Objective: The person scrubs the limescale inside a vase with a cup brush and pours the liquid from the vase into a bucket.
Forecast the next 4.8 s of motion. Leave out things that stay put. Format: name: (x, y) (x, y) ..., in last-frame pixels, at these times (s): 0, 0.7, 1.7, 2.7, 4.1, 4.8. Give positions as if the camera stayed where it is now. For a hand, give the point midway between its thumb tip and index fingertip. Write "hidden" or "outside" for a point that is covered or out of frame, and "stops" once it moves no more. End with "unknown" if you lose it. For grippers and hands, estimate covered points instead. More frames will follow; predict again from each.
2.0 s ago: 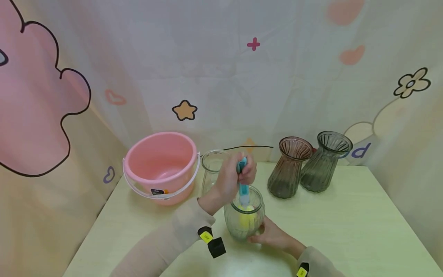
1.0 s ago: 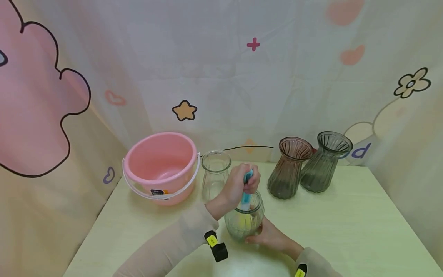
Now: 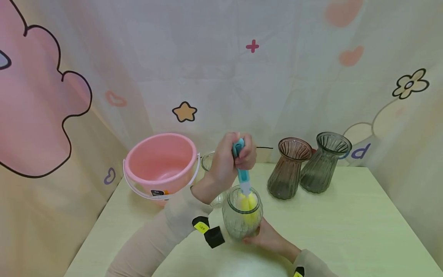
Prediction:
yellow sponge brush with blue handle: (244, 184) (241, 202) (245, 193) (242, 200) (245, 188) (242, 202)
left hand: (241, 149) (242, 170) (246, 160) (243, 170) (245, 153) (246, 173)

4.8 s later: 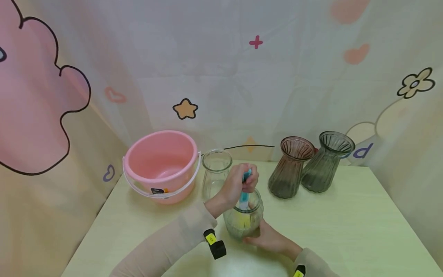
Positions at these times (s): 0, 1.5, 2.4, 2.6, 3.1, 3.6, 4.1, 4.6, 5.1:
yellow sponge brush with blue handle: (244, 202) (243, 197) (243, 199) (245, 192) (240, 164) (220, 147) (195, 188) (180, 211) (177, 222)
left hand: (248, 172) (244, 165) (246, 166) (247, 155) (237, 116) (218, 93) (222, 152) (222, 187) (222, 200)

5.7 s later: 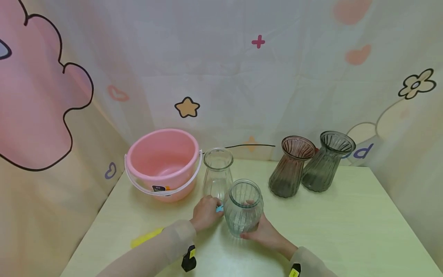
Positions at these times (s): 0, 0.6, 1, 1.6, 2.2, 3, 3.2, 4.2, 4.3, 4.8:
rounded clear ribbed glass vase: (244, 208) (243, 208) (243, 207) (248, 194) (249, 162) (219, 133) (213, 128) (205, 130) (204, 128) (223, 114)
left hand: (222, 207) (223, 209) (211, 198) (171, 176) (135, 158) (136, 158) (137, 158) (137, 159) (137, 159) (137, 151)
right hand: (243, 212) (242, 212) (243, 211) (250, 197) (257, 170) (238, 137) (232, 131) (222, 125) (222, 128) (236, 128)

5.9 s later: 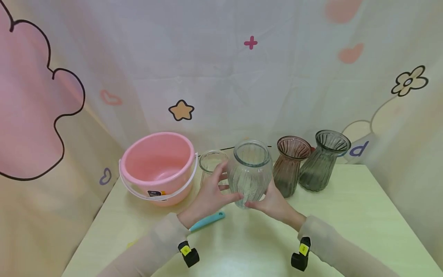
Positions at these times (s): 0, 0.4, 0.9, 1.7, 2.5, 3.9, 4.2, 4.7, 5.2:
reddish-brown flared glass vase: (289, 166) (289, 166) (289, 166) (289, 166) (289, 166) (289, 185) (286, 198) (274, 206) (249, 209)
left hand: (239, 174) (245, 180) (246, 177) (244, 173) (246, 199) (262, 197) (274, 196) (269, 202) (249, 204)
right hand: (251, 182) (257, 185) (257, 184) (257, 176) (295, 170) (287, 178) (284, 191) (270, 199) (248, 203)

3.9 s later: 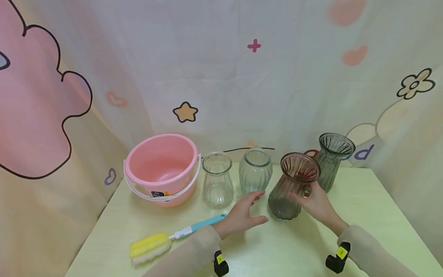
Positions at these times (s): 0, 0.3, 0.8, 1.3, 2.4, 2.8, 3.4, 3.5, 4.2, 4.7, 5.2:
yellow sponge brush with blue handle: (178, 235) (178, 235) (178, 235) (178, 235) (178, 235) (178, 233) (175, 231) (175, 229) (172, 227) (176, 219) (189, 152)
reddish-brown flared glass vase: (292, 187) (288, 200) (276, 208) (251, 211) (242, 212) stops
left hand: (265, 199) (276, 198) (271, 204) (251, 206) (229, 209) (220, 214) (217, 212) (216, 211) (218, 211) (211, 195) (192, 114)
right hand: (290, 180) (286, 194) (273, 201) (250, 205) (242, 204) (244, 210) stops

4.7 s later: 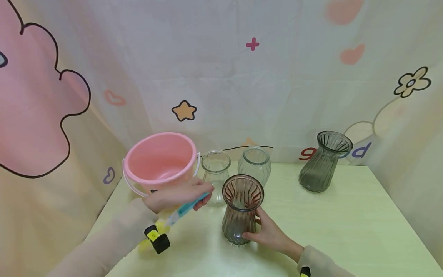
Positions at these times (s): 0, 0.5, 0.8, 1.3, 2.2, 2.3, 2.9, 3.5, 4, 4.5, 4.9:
yellow sponge brush with blue handle: (175, 217) (188, 150) (209, 135) (234, 162) (243, 202) (243, 203) (240, 177) (245, 202) (244, 204) (240, 180) (241, 183)
left hand: (210, 193) (191, 112) (195, 87) (230, 125) (249, 172) (249, 172) (242, 143) (250, 172) (249, 172) (240, 147) (243, 150)

